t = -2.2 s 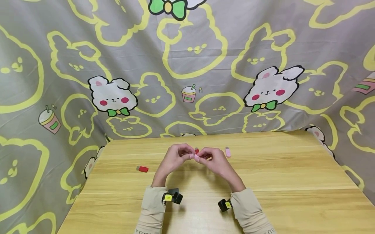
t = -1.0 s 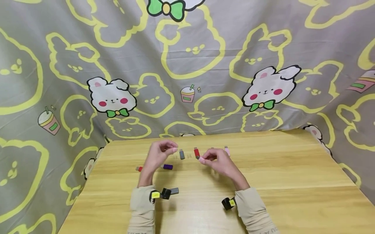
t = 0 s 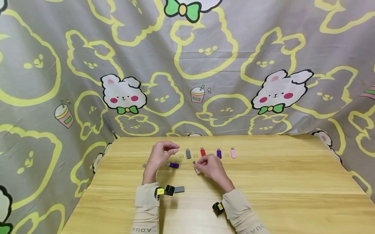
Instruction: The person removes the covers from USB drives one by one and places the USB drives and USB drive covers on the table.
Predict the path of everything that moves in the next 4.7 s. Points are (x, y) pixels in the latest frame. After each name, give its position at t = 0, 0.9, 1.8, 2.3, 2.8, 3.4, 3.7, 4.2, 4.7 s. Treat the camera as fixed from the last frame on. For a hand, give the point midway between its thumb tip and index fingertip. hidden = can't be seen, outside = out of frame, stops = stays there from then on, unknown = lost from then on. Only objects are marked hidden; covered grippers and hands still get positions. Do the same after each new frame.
gray USB drive: (179, 190) (179, 190) (179, 190) (179, 190) (178, 189) (177, 189) (179, 188) (188, 174) (196, 165)
clear USB cover: (178, 150) (185, 165) (187, 168) stops
clear USB cover: hidden hidden hidden (173, 190) (173, 191) (173, 190) (175, 190) (185, 174) (193, 164)
left hand: (178, 150) (185, 165) (185, 162) (162, 145) (162, 145) (163, 146) (166, 147) (174, 148) (187, 156)
right hand: (197, 167) (193, 167) (198, 164) (186, 169) (176, 186) (177, 191) (180, 190) (187, 178) (195, 167)

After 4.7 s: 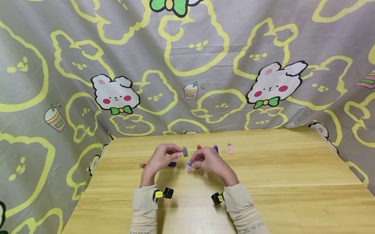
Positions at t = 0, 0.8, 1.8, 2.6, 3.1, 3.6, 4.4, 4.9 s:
gray USB drive: (192, 163) (192, 158) (191, 158) (204, 152) (204, 163) stops
clear USB cover: (188, 162) (189, 158) (188, 157) (176, 152) (179, 153) (185, 155) (199, 164) (198, 164)
left hand: (182, 154) (190, 158) (189, 158) (176, 152) (180, 153) (185, 156) (200, 165) (199, 162)
right hand: (191, 166) (193, 161) (192, 161) (205, 155) (203, 160) (205, 162) (209, 157) (208, 157)

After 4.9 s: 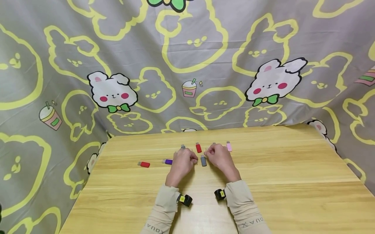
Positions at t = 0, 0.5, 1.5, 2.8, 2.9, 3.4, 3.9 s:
purple USB drive: (169, 162) (169, 162) (169, 162) (164, 162) (165, 162) (173, 160) (183, 152)
clear USB cover: (163, 161) (163, 161) (163, 161) (160, 162) (161, 161) (169, 159) (181, 149)
left hand: (197, 161) (182, 149) (151, 142) (150, 138) (151, 137) (159, 138) (177, 144)
right hand: (207, 155) (205, 156) (183, 157) (166, 166) (165, 165) (172, 163) (184, 155)

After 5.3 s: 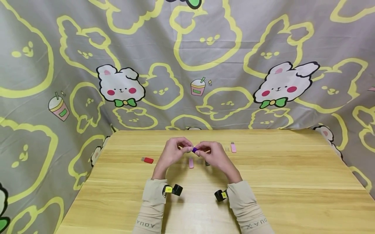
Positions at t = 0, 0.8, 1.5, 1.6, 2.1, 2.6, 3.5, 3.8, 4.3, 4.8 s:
purple USB drive: (195, 150) (206, 147) (222, 158) stops
clear USB cover: (192, 148) (179, 141) (189, 144) (192, 147) (209, 156) (216, 161) stops
left hand: (192, 148) (179, 140) (190, 145) (194, 147) (210, 155) (218, 161) (186, 133) (155, 125) (130, 129) (125, 129)
right hand: (195, 152) (208, 149) (222, 154) (222, 156) (224, 160) (226, 156) (224, 155) (220, 150) (191, 154) (158, 158)

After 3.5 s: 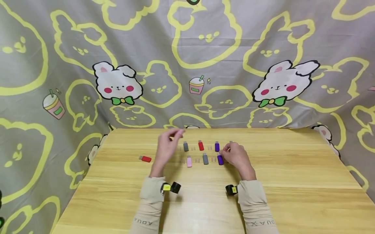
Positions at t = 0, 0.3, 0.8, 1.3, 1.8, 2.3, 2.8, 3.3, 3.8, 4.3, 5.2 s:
red USB drive: (146, 159) (146, 159) (146, 159) (146, 159) (144, 157) (150, 159) (177, 152) (193, 145) (195, 141) (196, 143) (195, 147)
clear USB cover: (141, 157) (141, 157) (141, 157) (141, 157) (140, 157) (146, 160) (171, 154) (188, 146) (190, 142) (191, 141) (191, 146)
left hand: (184, 132) (153, 124) (127, 128) (122, 128) (123, 127) (128, 128) (138, 127) (157, 129) (184, 139) (191, 143) (193, 145)
right hand: (222, 154) (219, 149) (189, 153) (156, 157) (143, 159) (153, 162) (174, 155) (192, 148) (195, 143) (195, 144) (195, 148)

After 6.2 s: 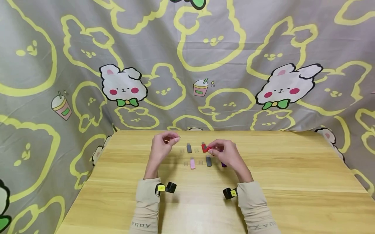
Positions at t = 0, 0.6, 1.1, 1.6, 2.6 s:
red USB drive: (209, 148) (227, 147) (239, 157) (240, 161) (241, 163)
clear USB cover: (178, 139) (183, 140) (187, 142) (206, 150) (232, 162)
left hand: (181, 138) (184, 140) (187, 141) (207, 149) (234, 161)
right hand: (209, 150) (227, 144) (241, 155) (241, 159) (247, 156)

